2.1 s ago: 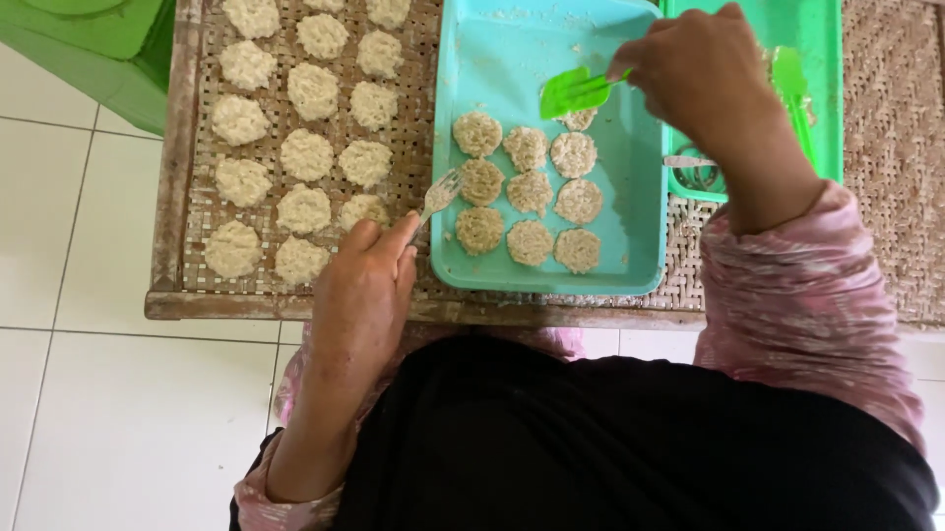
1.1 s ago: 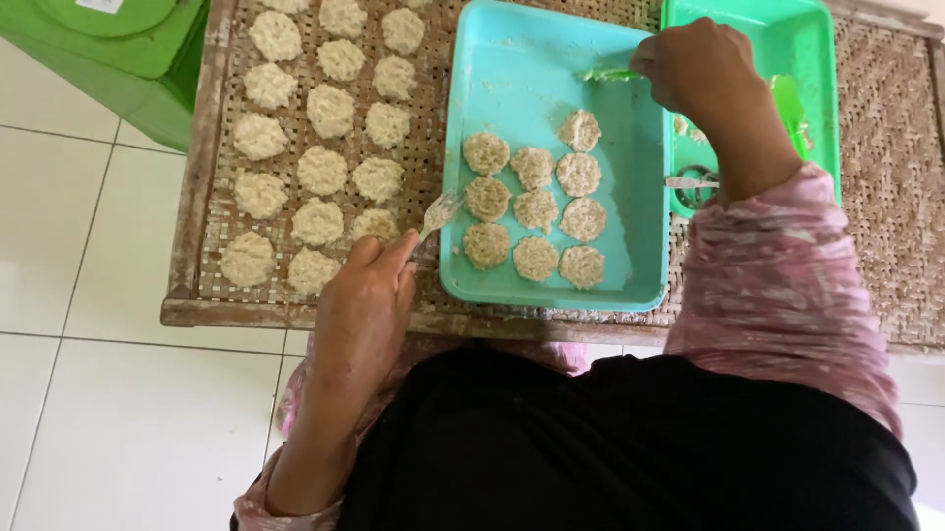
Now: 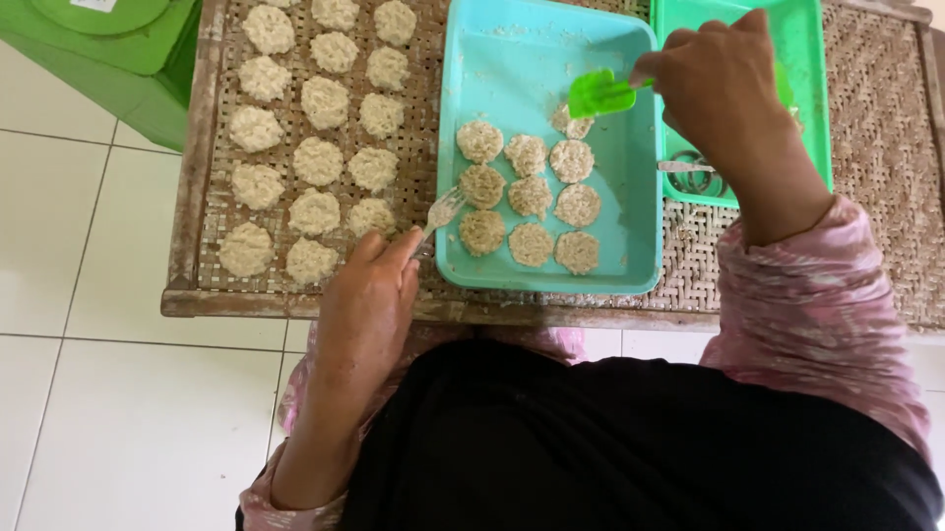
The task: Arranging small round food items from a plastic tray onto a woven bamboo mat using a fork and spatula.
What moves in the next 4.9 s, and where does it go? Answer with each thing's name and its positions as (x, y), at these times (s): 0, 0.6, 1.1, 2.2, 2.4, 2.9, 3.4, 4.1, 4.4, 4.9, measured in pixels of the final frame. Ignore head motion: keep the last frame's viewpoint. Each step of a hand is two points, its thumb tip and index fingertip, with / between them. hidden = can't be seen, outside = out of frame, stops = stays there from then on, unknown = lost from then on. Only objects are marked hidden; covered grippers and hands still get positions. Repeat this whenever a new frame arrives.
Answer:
metal fork: (436, 220) (443, 227) (459, 220) (524, 160) (521, 134) (532, 142) (534, 135) (420, 226) (323, 316) (340, 310)
short green plastic spatula: (611, 91) (605, 116) (584, 99) (614, 78) (591, 93) (649, 80) (611, 102) (540, 190) (404, 264) (387, 268)
small round beige patty: (571, 119) (571, 119) (571, 119) (571, 119) (571, 119) (571, 119) (571, 122) (467, 201) (358, 284) (354, 294)
left hand: (415, 272)/(414, 231) (419, 273)/(421, 234) (435, 267)/(440, 231) (497, 175)/(506, 180) (495, 151)/(495, 159) (504, 157)/(502, 172) (503, 157)/(504, 159) (396, 293)/(384, 303) (307, 359)/(315, 323) (325, 348)/(327, 319)
right hand: (665, 72)/(641, 71) (646, 83)/(638, 88) (645, 75)/(621, 75) (652, 34)/(638, 36) (621, 60)/(625, 70) (692, 61)/(687, 49) (656, 80)/(648, 72) (578, 190)/(566, 171) (440, 249)/(426, 238) (405, 232)/(405, 240)

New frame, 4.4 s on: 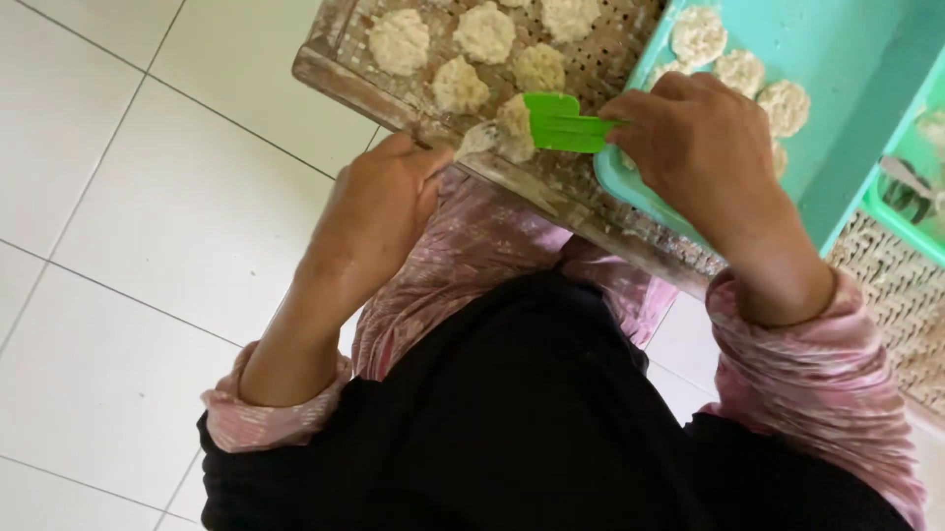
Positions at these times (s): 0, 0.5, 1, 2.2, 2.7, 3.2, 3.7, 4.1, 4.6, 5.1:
metal fork: (467, 146) (482, 149) (465, 153) (447, 147) (439, 165) (441, 157) (442, 183) (447, 177) (445, 174) (461, 188)
short green plastic spatula: (570, 128) (556, 123) (585, 109) (548, 95) (539, 126) (540, 130) (533, 127) (534, 147) (565, 126) (564, 136)
small round beige patty: (515, 128) (510, 138) (499, 143) stops
left hand: (435, 183)/(454, 150) (452, 182)/(463, 153) (436, 189)/(450, 160) (418, 189)/(431, 153) (413, 201)/(426, 173) (411, 196)/(424, 164) (416, 218)/(428, 189) (418, 214)/(434, 186) (416, 211)/(430, 183) (445, 219)/(452, 192)
right hand: (619, 128)/(611, 107) (599, 88)/(596, 96) (654, 61)/(630, 73) (604, 82)/(601, 84) (611, 104)/(592, 123) (609, 116)/(586, 125) (593, 108)/(582, 114) (596, 130)/(595, 150) (626, 111)/(617, 114) (604, 126)/(618, 128)

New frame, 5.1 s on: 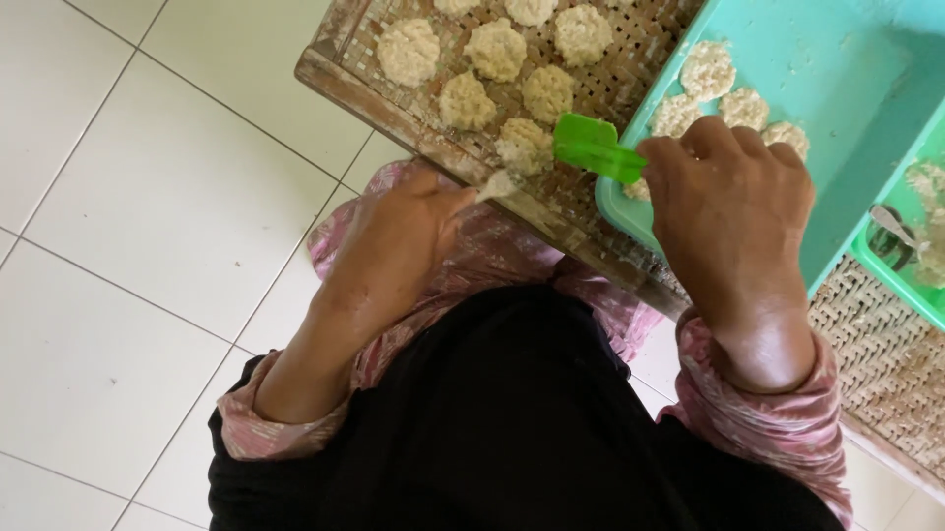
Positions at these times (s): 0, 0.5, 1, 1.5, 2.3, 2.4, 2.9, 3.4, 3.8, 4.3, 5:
metal fork: (487, 192) (491, 185) (490, 145) (632, 145) (749, 137) (748, 136) (722, 177) (749, 144) (764, 151) (777, 152) (771, 166)
short green plastic spatula: (601, 150) (586, 155) (587, 142) outside outside outside outside outside outside outside outside
light blue plastic tray: (794, 112) (794, 112) (794, 112) (794, 112) (825, 168) (828, 166) (888, 182) (890, 164) stops
green plastic tray: (912, 233) (912, 233) (912, 233) (912, 233) outside outside outside outside stops
left hand: (468, 223)/(476, 194) (455, 226)/(472, 192) (454, 192)/(470, 159) (587, 195)/(589, 168) (698, 172)/(707, 151) (698, 170)/(707, 150) (718, 186)/(727, 185) (700, 176)/(704, 146) (699, 171)/(727, 140) (717, 167)/(746, 139) (715, 175)/(742, 149)
right hand: (646, 147)/(657, 150) (651, 149)/(645, 166) (641, 147)/(638, 147) outside outside outside outside outside outside outside outside

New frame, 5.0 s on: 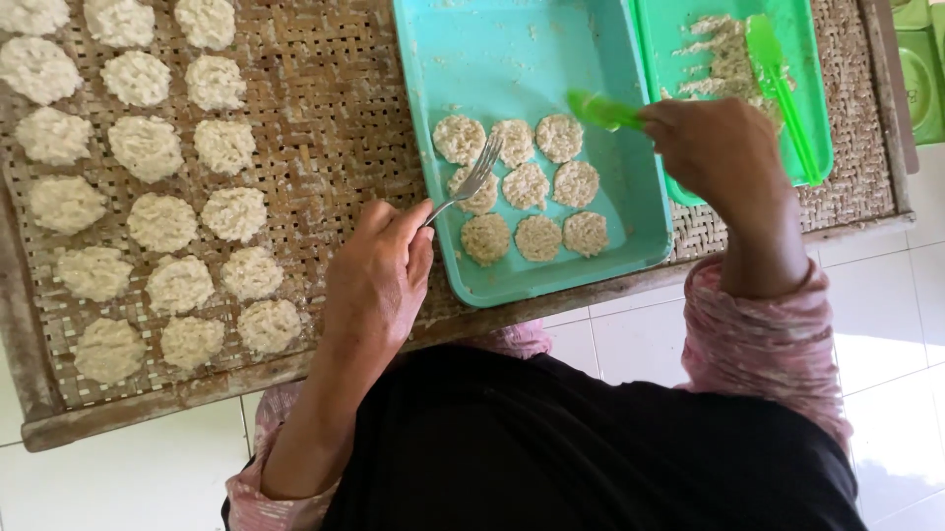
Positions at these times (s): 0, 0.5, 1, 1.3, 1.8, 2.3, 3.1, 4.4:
metal fork: (455, 199) (449, 199) (460, 203) (463, 202) (489, 154) (500, 158) (505, 144) outside
short green plastic spatula: (610, 112) (606, 123) (586, 141) (579, 146) (635, 136) (611, 83) (605, 86) outside
small round beige patty: (558, 137) (558, 137) (558, 137) (558, 137) (558, 137) (558, 137) (552, 112) outside
left hand: (426, 234)/(426, 203) (421, 238)/(421, 207) (428, 239)/(433, 211) (431, 235)/(434, 208) (465, 183)/(464, 157) (458, 178)/(464, 172) (472, 162)/(478, 165) outside
right hand: (648, 122)/(651, 121) (646, 129)/(633, 109) (650, 127)/(616, 124) (652, 115)/(618, 123) (684, 129)/(668, 113) (660, 60)/(642, 48) (650, 76)/(625, 63) outside

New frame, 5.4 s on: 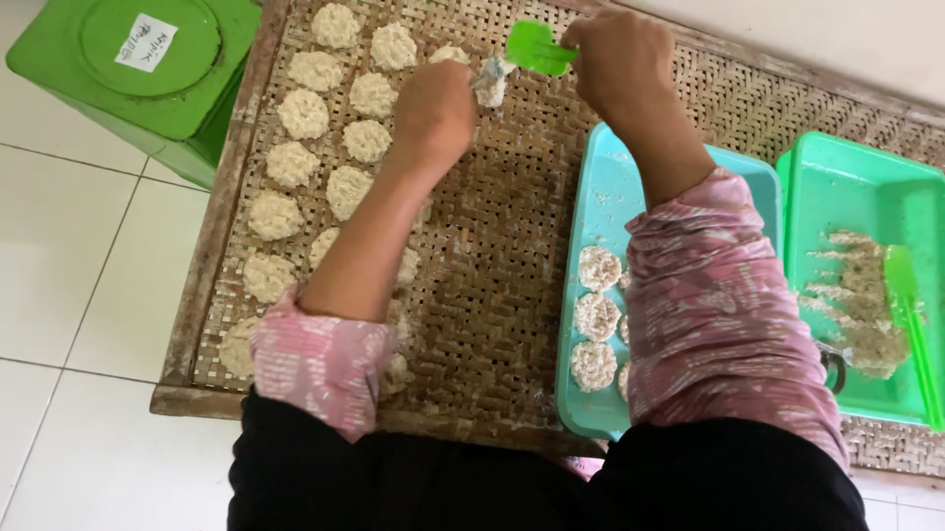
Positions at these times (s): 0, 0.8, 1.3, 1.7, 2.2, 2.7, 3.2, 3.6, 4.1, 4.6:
metal fork: (484, 77) (471, 126) (457, 110) (443, 109) (452, 106) (457, 102) (447, 87) (435, 87) (447, 95) (470, 108)
short green plastic spatula: (545, 50) (537, 83) (537, 66) (512, 86) (522, 94) (543, 80) (533, 82) (504, 72) (536, 74) (533, 94)
left hand: (453, 102)/(465, 117) (441, 136)/(459, 132) (426, 125)/(440, 155) (411, 132)/(423, 148) (417, 131)/(431, 132) (430, 120)/(446, 115) (422, 104)/(438, 100) (408, 114)/(430, 111) (417, 118)/(434, 136) (442, 125)/(453, 130)
right hand: (582, 55)/(567, 37) (577, 82)/(565, 72) (581, 80)/(563, 70) (555, 90)/(541, 84) (562, 90)/(548, 84) (584, 87)/(569, 75) (582, 78)/(559, 70) (557, 69)/(548, 80) (585, 76)/(564, 67) (574, 97)/(562, 80)

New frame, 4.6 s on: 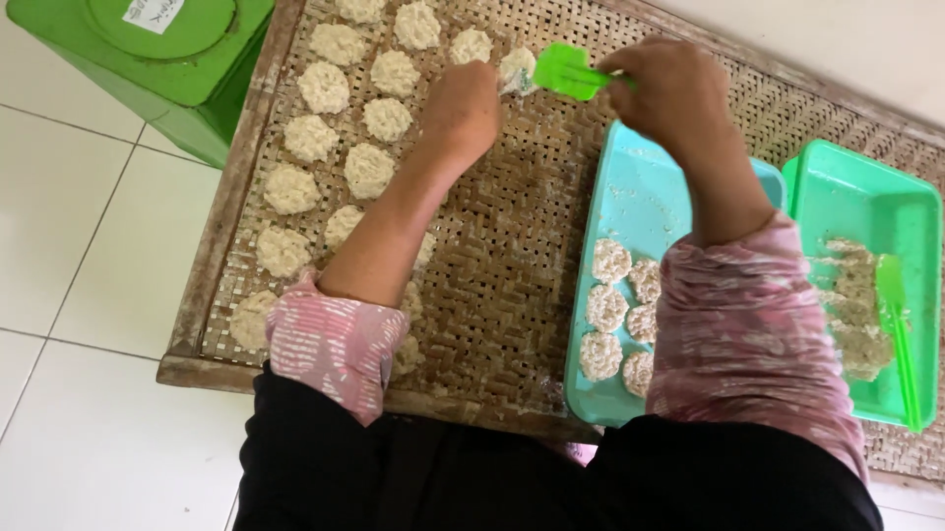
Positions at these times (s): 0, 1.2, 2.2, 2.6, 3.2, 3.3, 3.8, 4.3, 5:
metal fork: (509, 84) (566, 189) (569, 283) (574, 283) (572, 285) (575, 286) (570, 289) (572, 287) (581, 296)
short green plastic spatula: (576, 74) (753, 195) (686, 276) (668, 280) (677, 308) (671, 312) (677, 313) (688, 314) (690, 294)
left hand: (480, 99)/(489, 105) (535, 205)/(548, 193) (547, 300)/(556, 282) (553, 300)/(560, 284) (551, 300)/(559, 285) (551, 301)/(560, 285) (548, 301)/(556, 287) (550, 304)/(558, 291) (561, 306)/(567, 301)
right hand: (618, 81)/(607, 62) (815, 250)/(820, 224) (742, 292)/(715, 279) (731, 295)/(695, 282) (731, 323)/(703, 306) (723, 327)/(696, 312) (724, 315)/(701, 304) (747, 320)/(722, 308) (738, 303)/(718, 291)

